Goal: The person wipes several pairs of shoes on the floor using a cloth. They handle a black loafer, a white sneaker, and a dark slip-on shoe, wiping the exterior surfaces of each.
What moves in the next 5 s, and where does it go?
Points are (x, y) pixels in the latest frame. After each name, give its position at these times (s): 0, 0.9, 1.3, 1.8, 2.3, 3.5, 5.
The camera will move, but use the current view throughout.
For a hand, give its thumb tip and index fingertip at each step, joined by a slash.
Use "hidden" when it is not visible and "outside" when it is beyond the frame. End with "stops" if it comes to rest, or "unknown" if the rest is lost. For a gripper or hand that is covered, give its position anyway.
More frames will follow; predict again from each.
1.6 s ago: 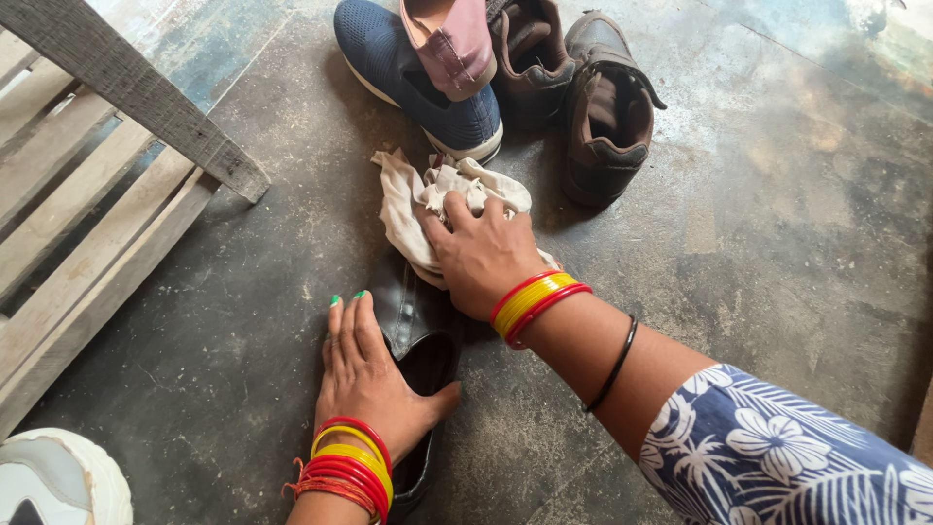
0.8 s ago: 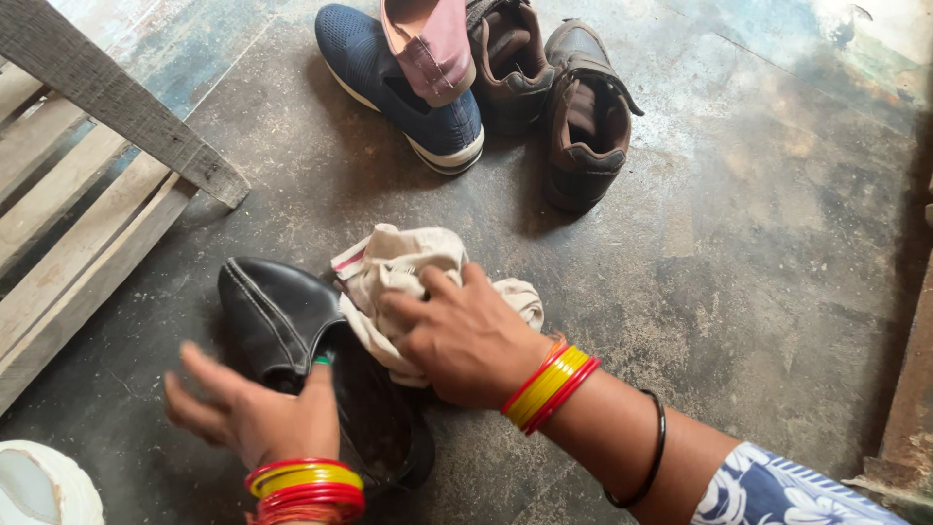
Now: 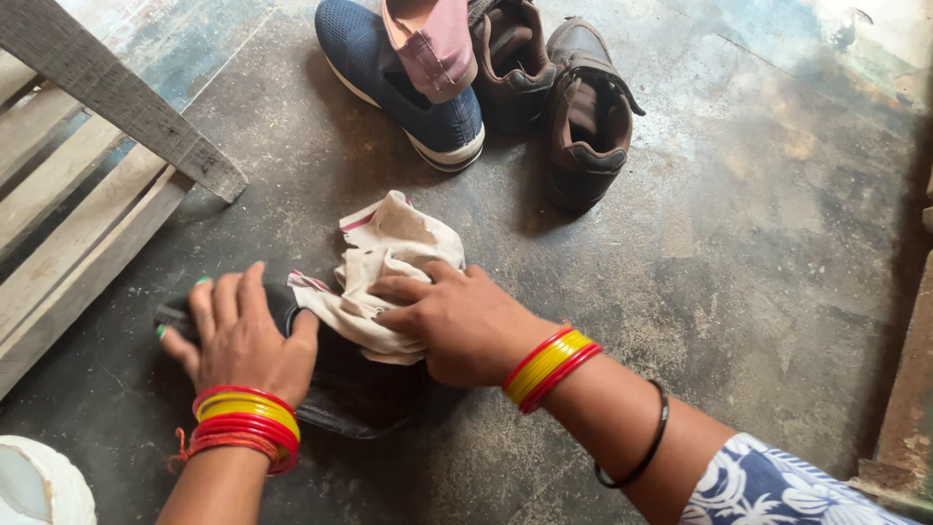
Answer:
black leather loafer: (309, 360) (318, 375) (314, 344) (269, 325) (280, 333) (315, 343) (335, 318)
off-white cloth with red stripe: (391, 274) (397, 233) (430, 224) (420, 232) (413, 241) (352, 254) (447, 218)
left hand: (309, 314)/(252, 267) (352, 407)/(275, 321) (340, 386)/(268, 308) (232, 321)/(193, 285) (300, 366)/(211, 284) (359, 375)/(263, 304) (366, 372)/(257, 311)
right hand: (436, 354)/(381, 330) (431, 302)/(396, 250) (458, 300)/(430, 255) (456, 305)/(425, 262) (408, 342)/(410, 302) (394, 347)/(380, 327) (446, 274)/(443, 204)

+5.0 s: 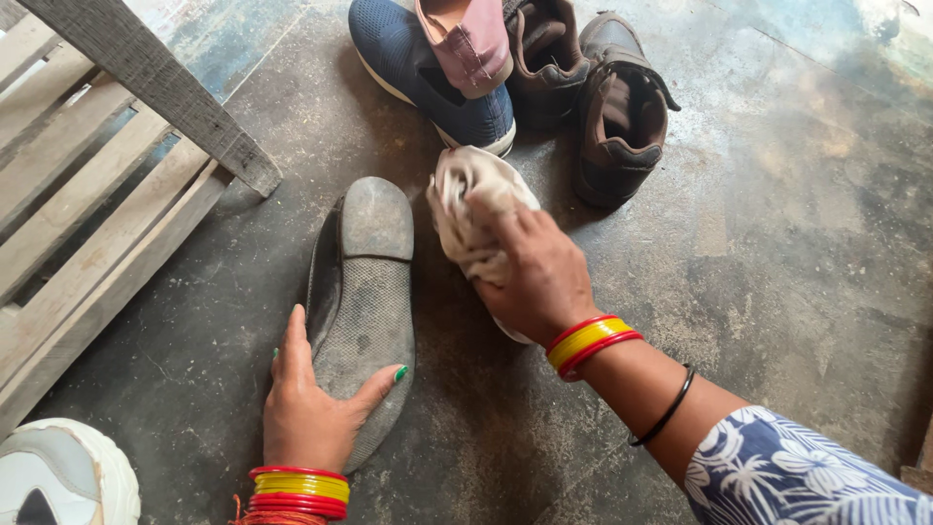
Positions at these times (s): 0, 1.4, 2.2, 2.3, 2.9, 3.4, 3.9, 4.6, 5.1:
black leather loafer: (364, 316) (348, 330) (358, 329) (371, 337) (345, 342) (333, 334) (301, 407) (274, 386) (267, 415)
off-white cloth with red stripe: (478, 219) (392, 247) (456, 231) (440, 237) (443, 260) (457, 254) (376, 241) (447, 273) (342, 332)
left hand: (394, 371)/(290, 308) (385, 371)/(291, 307) (382, 357)/(267, 342) (352, 315)/(267, 277) (310, 285)/(265, 248) (306, 268)/(273, 220) (262, 334)/(244, 345) (180, 317)/(181, 359) (196, 344)/(184, 365)
right hand: (476, 274)/(475, 205) (423, 361)/(409, 333) (460, 296)/(467, 245) (448, 307)/(456, 250) (465, 346)/(467, 312) (477, 322)/(485, 291) (394, 338)/(408, 300) (468, 338)/(459, 323) (374, 443)/(361, 412)

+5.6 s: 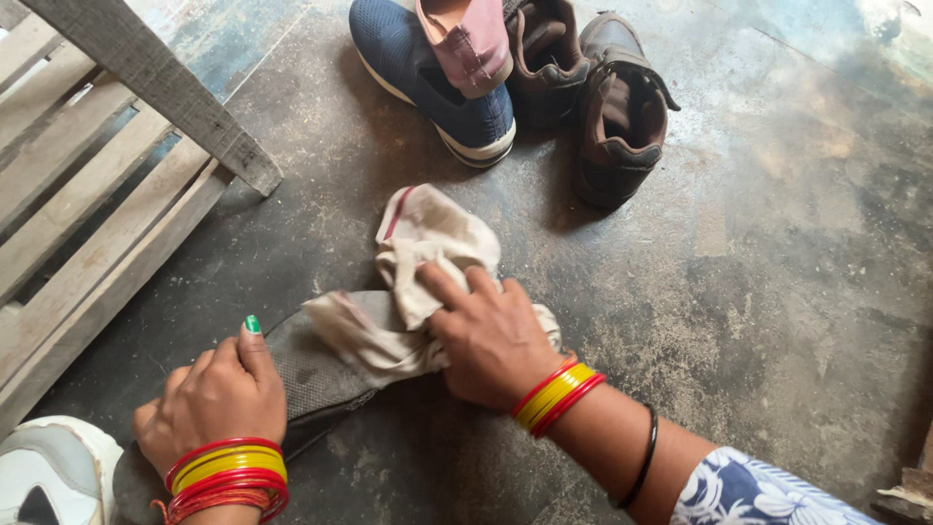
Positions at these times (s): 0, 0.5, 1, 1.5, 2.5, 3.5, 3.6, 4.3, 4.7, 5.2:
black leather loafer: (296, 384) (297, 431) (290, 396) (296, 392) (289, 392) (293, 395) (293, 389) (320, 367) (314, 365) (291, 359)
off-white cloth with red stripe: (420, 284) (336, 312) (404, 273) (365, 266) (387, 288) (381, 269) (402, 269) (446, 255) stops
left hand: (246, 332)/(245, 363) (241, 343)/(242, 375) (233, 345)/(239, 378) (235, 348)/(241, 380) (228, 349)/(237, 386) (235, 346)/(239, 379) (236, 344)/(238, 372) (371, 393)/(324, 304) (286, 310)/(293, 289) (315, 331)/(206, 274)
right hand: (459, 354)/(451, 334) (334, 420)/(329, 402) (394, 337)/(386, 319) (376, 359)/(324, 309) (414, 371)/(379, 331) (398, 340)/(368, 285) (417, 340)/(388, 287) (468, 334)/(437, 281) stops

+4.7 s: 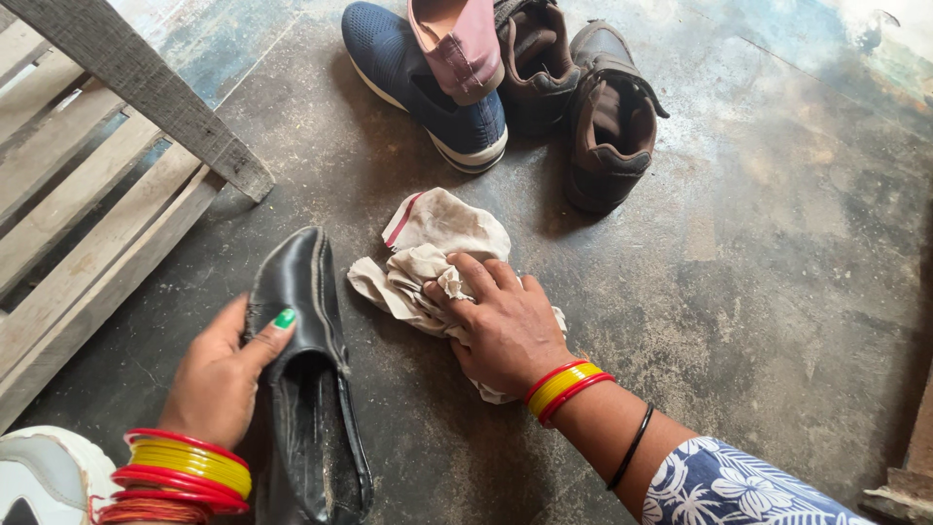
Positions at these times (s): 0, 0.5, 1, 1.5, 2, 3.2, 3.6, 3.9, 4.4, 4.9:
black leather loafer: (306, 372) (283, 365) (285, 367) (282, 369) (286, 368) (288, 367) (283, 369) (286, 364) (282, 372) (198, 383)
off-white cloth with red stripe: (434, 265) (438, 263) (432, 258) (324, 266) (388, 228) (390, 240) (369, 246) (329, 257) (436, 255) (441, 254)
left hand: (278, 316)/(285, 295) (307, 337)/(198, 280) (359, 393)/(214, 329) (355, 398)/(225, 332) (352, 399)/(223, 331) (353, 396)/(231, 333) (351, 395)/(226, 332) (349, 397)/(229, 333) (350, 397)/(225, 338) (317, 367)/(252, 306)
right hand: (459, 342)/(430, 286) (458, 344)/(430, 288) (436, 330)/(411, 271) (334, 352)/(316, 321) (386, 287)/(347, 235) (387, 314)/(361, 249) (370, 329)/(346, 298) (340, 346)/(307, 305) (440, 345)/(415, 281) (445, 345)/(423, 279)

